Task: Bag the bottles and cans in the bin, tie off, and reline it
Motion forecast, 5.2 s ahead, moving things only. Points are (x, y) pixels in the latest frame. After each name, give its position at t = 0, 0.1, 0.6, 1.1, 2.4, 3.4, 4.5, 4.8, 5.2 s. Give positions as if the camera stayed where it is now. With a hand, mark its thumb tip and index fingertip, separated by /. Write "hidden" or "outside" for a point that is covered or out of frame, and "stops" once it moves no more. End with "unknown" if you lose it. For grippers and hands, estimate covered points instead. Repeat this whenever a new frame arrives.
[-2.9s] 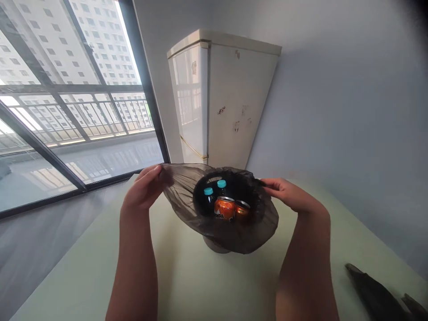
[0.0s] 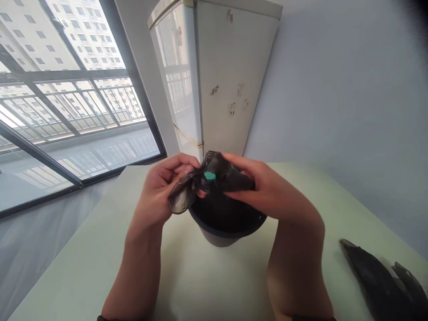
black trash bag with bottles and cans: (221, 194) (220, 197) (221, 198) (228, 199) (228, 206) (225, 198) (224, 204) (225, 195) (226, 197)
left hand: (197, 168)/(199, 169) (199, 169)/(201, 165) (223, 193)/(223, 176) (178, 168)/(181, 176) (227, 186)/(226, 190) (216, 171)/(215, 176) (209, 165)/(213, 179) (197, 163)/(205, 169) (206, 174)/(208, 174)
right hand: (228, 191)/(214, 169) (220, 194)/(209, 189) (218, 187)/(212, 187) (243, 157)/(243, 163) (219, 182)/(235, 172) (225, 156)/(236, 166) (216, 184)/(220, 192) (235, 171)/(245, 183) (247, 169)/(251, 181)

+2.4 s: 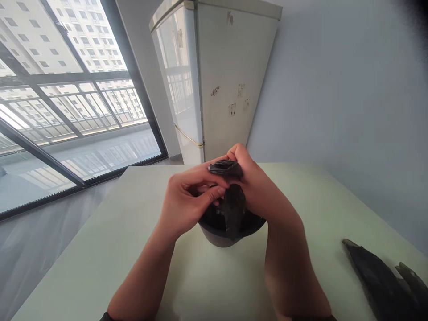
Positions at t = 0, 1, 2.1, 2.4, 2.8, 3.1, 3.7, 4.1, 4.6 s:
black trash bag with bottles and cans: (229, 205) (226, 197) (224, 203) (226, 195) (228, 196) (227, 203) (233, 187) (257, 203) hidden
left hand: (227, 185)/(226, 188) (217, 170)/(216, 175) (210, 164)/(213, 178) (198, 163)/(206, 168) (207, 173)/(208, 174) (216, 180)/(217, 184) (205, 165)/(204, 160) (202, 167)/(205, 164) (209, 176)/(211, 175)
right hand: (219, 181)/(235, 171) (226, 155)/(236, 165) (216, 183)/(220, 191) (236, 170)/(245, 182) (248, 168)/(251, 180) (223, 178)/(215, 176) (237, 157)/(239, 164) unknown

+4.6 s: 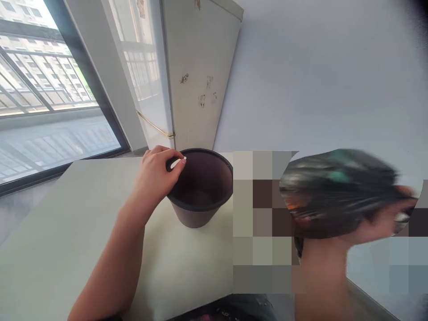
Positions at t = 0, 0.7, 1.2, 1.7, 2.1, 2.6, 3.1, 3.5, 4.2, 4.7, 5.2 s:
black trash bag with bottles and cans: (338, 192) (279, 220) (278, 229) stops
empty black trash bag: (299, 211) (299, 211) (317, 232) (311, 188) (130, 176) (160, 150) (178, 152) (170, 135) (176, 170) (198, 171) (196, 174)
left hand: (184, 160)/(186, 160) (186, 160)/(185, 160) (185, 160)/(184, 160) (182, 158)/(193, 147) (25, 121)/(40, 134) (17, 116)/(40, 128) (89, 134)/(79, 130) (82, 133)/(70, 125) (158, 150)/(148, 152) (161, 159)/(159, 164) (143, 169)/(152, 179)
right hand: (400, 196)/(362, 188) (292, 196)/(291, 194) (311, 226)/(311, 229) (267, 193)/(258, 178) (193, 136)/(196, 134) (247, 123)/(232, 125) (242, 129)/(250, 120) (240, 126)/(250, 106) (182, 164)/(185, 151) (239, 138)/(243, 122) unknown

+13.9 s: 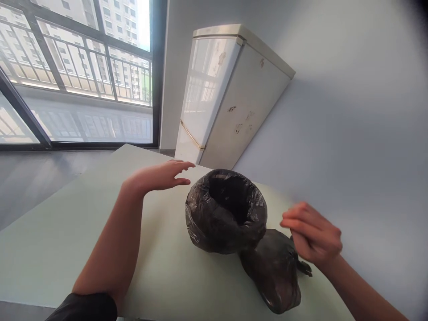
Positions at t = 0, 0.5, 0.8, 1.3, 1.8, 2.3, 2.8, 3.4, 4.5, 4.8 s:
black trash bag with bottles and cans: (274, 270) (274, 270) (274, 270) (274, 270) (274, 270) (274, 270) (282, 268) (217, 201) stops
empty black trash bag: (226, 210) (228, 221) (230, 217) (224, 212) (264, 177) (295, 190) (299, 193) stops
small mauve plastic bin: (225, 216) (225, 216) (225, 216) (226, 217) (259, 192) (284, 201) stops
left hand: (190, 181)/(195, 168) (213, 219)/(218, 213) (205, 213)/(209, 214) (213, 209)/(207, 196) (193, 171)/(187, 183) (191, 184)/(177, 192) (195, 190)/(182, 197) (182, 178)/(179, 188) (210, 210)/(218, 209) (211, 211)/(218, 210)

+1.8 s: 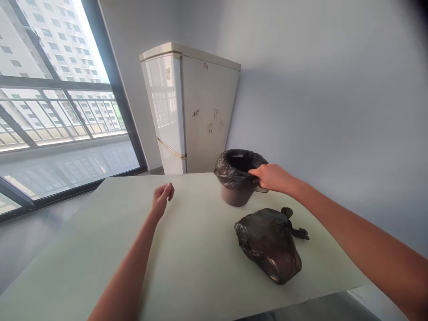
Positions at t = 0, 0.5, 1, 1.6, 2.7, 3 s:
black trash bag with bottles and cans: (269, 243) (269, 243) (273, 244) (202, 203) stops
empty black trash bag: (239, 166) (271, 169) (275, 170) stops
small mauve plastic bin: (238, 181) (266, 181) stops
left hand: (170, 183)/(169, 196) (175, 196)/(166, 208) (182, 200)/(172, 211) (165, 194)/(165, 203) (200, 214)/(207, 210) (201, 215)/(207, 212)
right hand: (258, 179)/(256, 181) (289, 180)/(279, 171) (284, 234)/(283, 220) (217, 197)/(217, 198) (207, 212)/(205, 214) (206, 214)/(204, 213)

